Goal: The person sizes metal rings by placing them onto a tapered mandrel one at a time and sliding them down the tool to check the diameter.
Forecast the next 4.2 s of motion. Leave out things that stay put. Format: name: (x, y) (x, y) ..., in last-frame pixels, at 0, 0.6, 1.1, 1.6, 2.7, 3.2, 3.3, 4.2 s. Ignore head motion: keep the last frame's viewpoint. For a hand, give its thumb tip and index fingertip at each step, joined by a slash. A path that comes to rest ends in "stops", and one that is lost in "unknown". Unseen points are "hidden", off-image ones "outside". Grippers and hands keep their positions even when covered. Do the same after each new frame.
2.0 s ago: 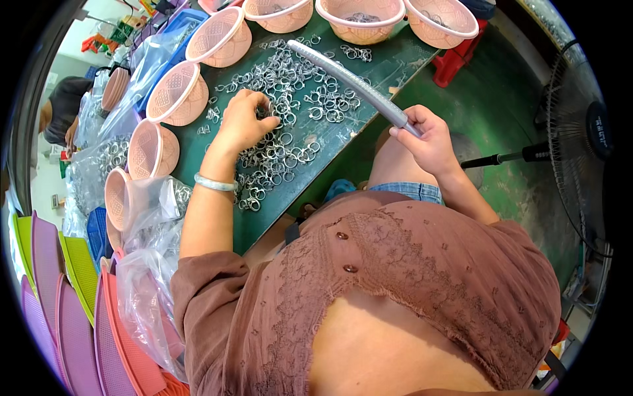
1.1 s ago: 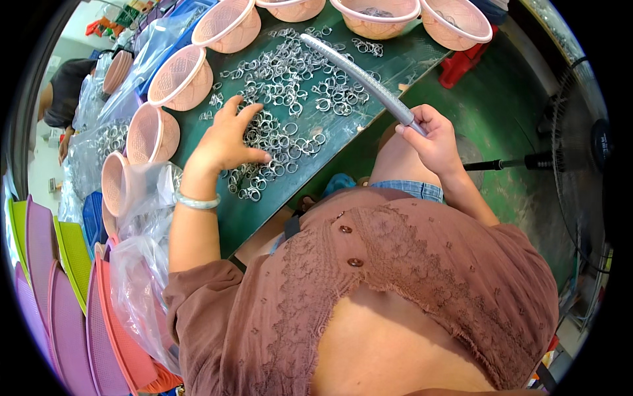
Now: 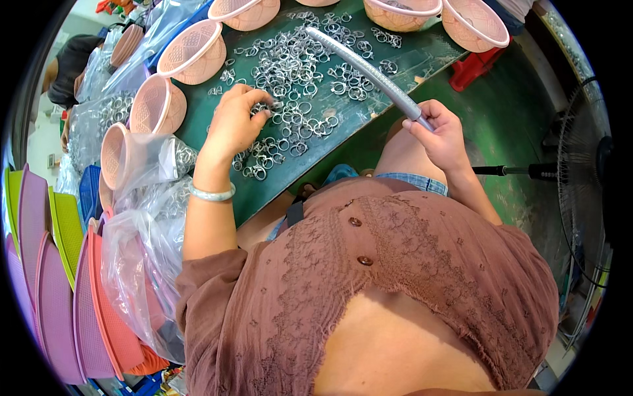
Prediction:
tapered metal ring mandrel: (375, 74) (365, 85) (329, 96) (318, 100) (313, 102) (308, 101) (304, 102) (364, 63)
silver ring: (270, 106) (283, 74) (327, 94) (316, 98) (314, 102) (307, 101) (302, 101) hidden
left hand: (267, 111)/(269, 99) (280, 79)/(280, 75) (315, 99)/(321, 81) (311, 106)/(316, 83) (308, 113)/(315, 93) (304, 109)/(307, 91) (299, 108)/(302, 92) (275, 50)/(271, 49)
right hand: (407, 123)/(416, 120) (405, 131)/(414, 124) (386, 130)/(395, 121) (380, 128)/(388, 119) (369, 134)/(378, 127) (364, 136)/(374, 126) (362, 137)/(371, 127) (394, 116)/(402, 114)

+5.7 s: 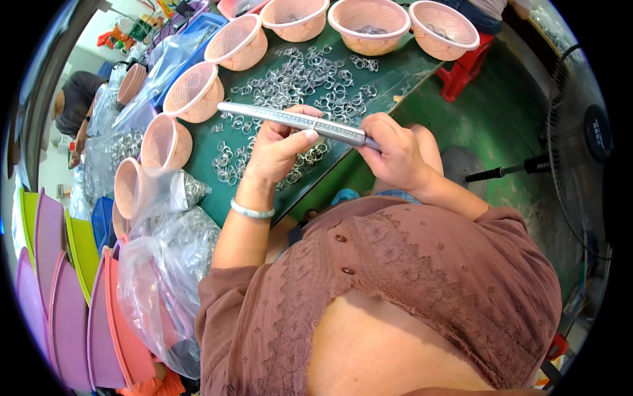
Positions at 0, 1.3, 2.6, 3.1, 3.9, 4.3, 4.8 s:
tapered metal ring mandrel: (302, 122) (426, 76) (351, 112) (342, 121) (308, 134) (307, 136) (336, 121)
silver ring: hidden hidden hidden (260, 107) (303, 132) (301, 134) (242, 106)
left hand: (315, 134)/(318, 114) outside (316, 161)/(311, 145) (253, 110)/(265, 99) (302, 140)/(307, 120) (302, 144)/(305, 127) (237, 103)/(244, 97)
right hand: (361, 146)/(368, 134) (440, 134)/(442, 128) (385, 156)/(392, 149) (383, 160)/(389, 152) (367, 157)/(372, 146) (365, 158)/(370, 147) (380, 157)/(384, 147)

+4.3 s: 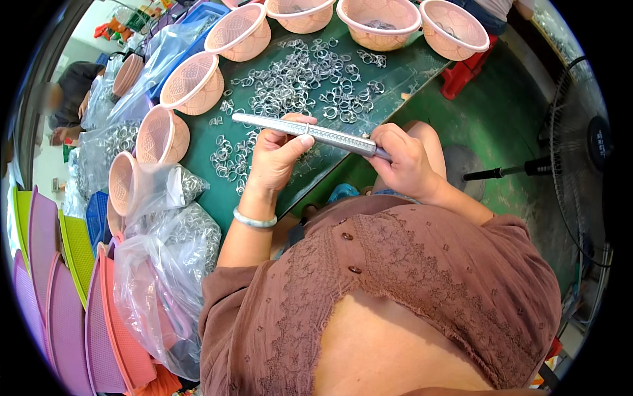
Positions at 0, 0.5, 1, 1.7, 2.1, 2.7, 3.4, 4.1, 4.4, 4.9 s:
tapered metal ring mandrel: (313, 132) (343, 116) (374, 94) (365, 95) (358, 99) (342, 111) (322, 108) (313, 99) (367, 71) (468, 81)
silver ring: (307, 130) (244, 99) hidden hidden hidden hidden hidden hidden hidden hidden
silver ring: hidden hidden hidden hidden hidden (251, 113) (300, 99) (331, 104) (351, 50) hidden
left hand: (308, 139)/(311, 122) (238, 94)/(246, 89) (281, 91)/(280, 87) (251, 107)/(249, 105) (259, 113)/(256, 112) (257, 122)/(248, 111) (297, 100)/(299, 92) (333, 116)/(334, 93) (355, 42)/(359, 42) outside/(436, 4)
right hand: (372, 155)/(377, 145) (386, 155)/(391, 145) (404, 140)/(411, 136) (399, 141)/(405, 136) (392, 143)/(397, 137) (383, 149)/(391, 143) (369, 143)/(379, 136) (374, 134)/(382, 121) (409, 127)/(416, 120) (471, 136)/(476, 136)

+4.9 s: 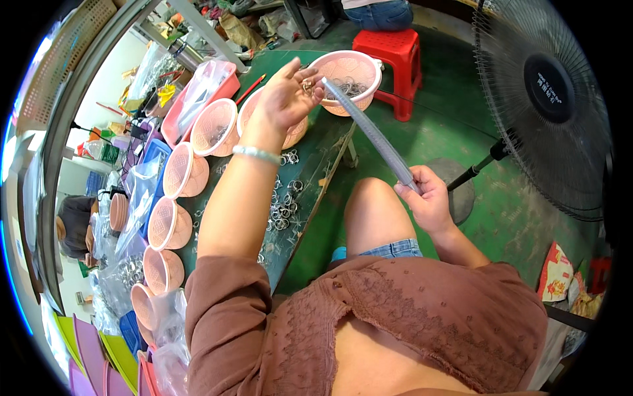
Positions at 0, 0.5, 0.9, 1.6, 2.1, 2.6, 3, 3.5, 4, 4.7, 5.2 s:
tapered metal ring mandrel: (373, 133) (332, 160) (305, 180) (243, 197) (235, 211) (283, 189) (288, 192) (268, 215) (254, 228) (243, 238) (257, 209)
silver ring: (308, 85) (260, 125) (235, 157) (231, 201) (227, 216) hidden hidden hidden hidden hidden hidden
silver ring: hidden hidden hidden hidden hidden hidden hidden (211, 217) (225, 229) (238, 242) (204, 242)
left hand: (296, 60)/(315, 68) (255, 127)/(260, 113) (226, 149)/(234, 142) (233, 209)/(235, 186) (233, 227)/(226, 206) (181, 143)/(187, 142) (207, 191)/(208, 185) (207, 219)/(208, 218) (223, 237)/(210, 213) (238, 252)/(215, 216) (197, 234)/(199, 226)
right hand: (396, 186)/(402, 182) (371, 197)/(378, 191) (348, 209)/(355, 201) (298, 214)/(298, 206) (295, 222)/(291, 213) (326, 215)/(332, 208) (329, 219)/(333, 212) (310, 234)/(315, 226) (299, 241)/(300, 233) (296, 242)/(293, 235) (299, 233)/(303, 225)

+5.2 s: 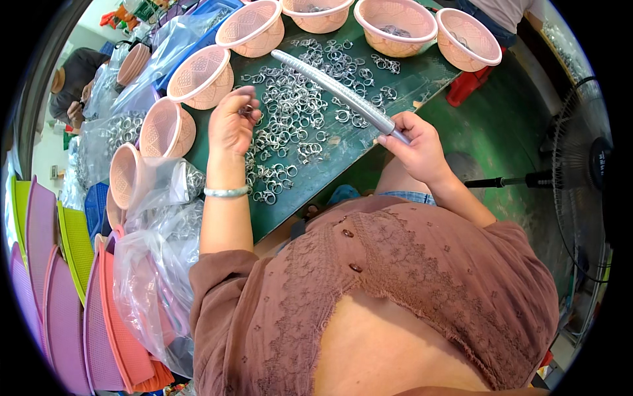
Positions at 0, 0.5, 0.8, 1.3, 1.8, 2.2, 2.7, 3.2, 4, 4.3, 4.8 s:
tapered metal ring mandrel: (345, 93) (350, 93) (350, 94) (353, 93) (360, 90) (357, 93) (357, 94) (354, 95) (332, 100) (322, 102) (317, 108)
silver ring: hidden hidden hidden hidden hidden hidden hidden (264, 67) (328, 98) (319, 100) (323, 108)
left hand: (243, 96)/(249, 88) (284, 95)/(282, 94) (293, 107)/(299, 103) (297, 95)/(298, 79) (253, 86)/(255, 82) (267, 107)/(261, 100) (266, 99)/(265, 96) (251, 72)/(254, 72) (325, 107)/(315, 73) (321, 109)/(323, 84) (326, 120)/(330, 97)

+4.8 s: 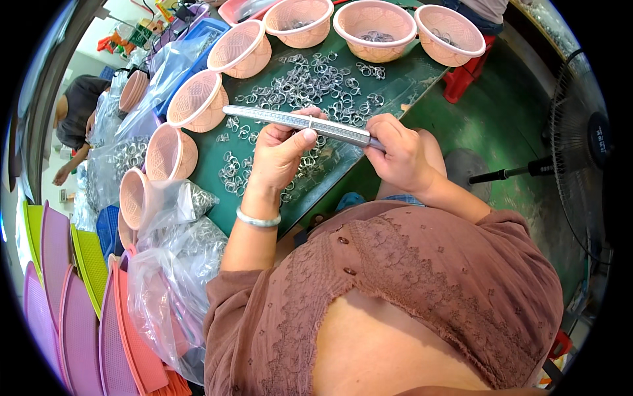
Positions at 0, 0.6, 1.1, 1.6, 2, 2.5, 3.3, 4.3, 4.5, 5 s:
tapered metal ring mandrel: (306, 123) (315, 118) (344, 98) (423, 86) (423, 87) (428, 87) (405, 88) (367, 103) (364, 102) (361, 104)
silver ring: (311, 123) (322, 119) (342, 99) (352, 1) (351, 6) (358, 8) (270, 44) (167, 151) (134, 194) hidden
silver ring: hidden hidden hidden (341, 25) (340, 32) (345, 27) (280, 81) hidden hidden (171, 183)
left hand: (313, 134)/(316, 110) (324, 128)/(328, 108) (330, 90)/(334, 80) outside outside/(367, 5) outside/(372, 8) (260, 53)/(268, 44) (166, 152)/(165, 152) (139, 195)/(139, 194) (145, 186)/(156, 163)
right hand: (369, 145)/(372, 134) (376, 145)/(381, 133) (397, 139)/(407, 129) (442, 140)/(448, 136) (443, 140)/(447, 136) (446, 139)/(450, 136) (428, 142)/(433, 137) (404, 156)/(407, 149) (402, 154)/(405, 148) (399, 157)/(402, 150)

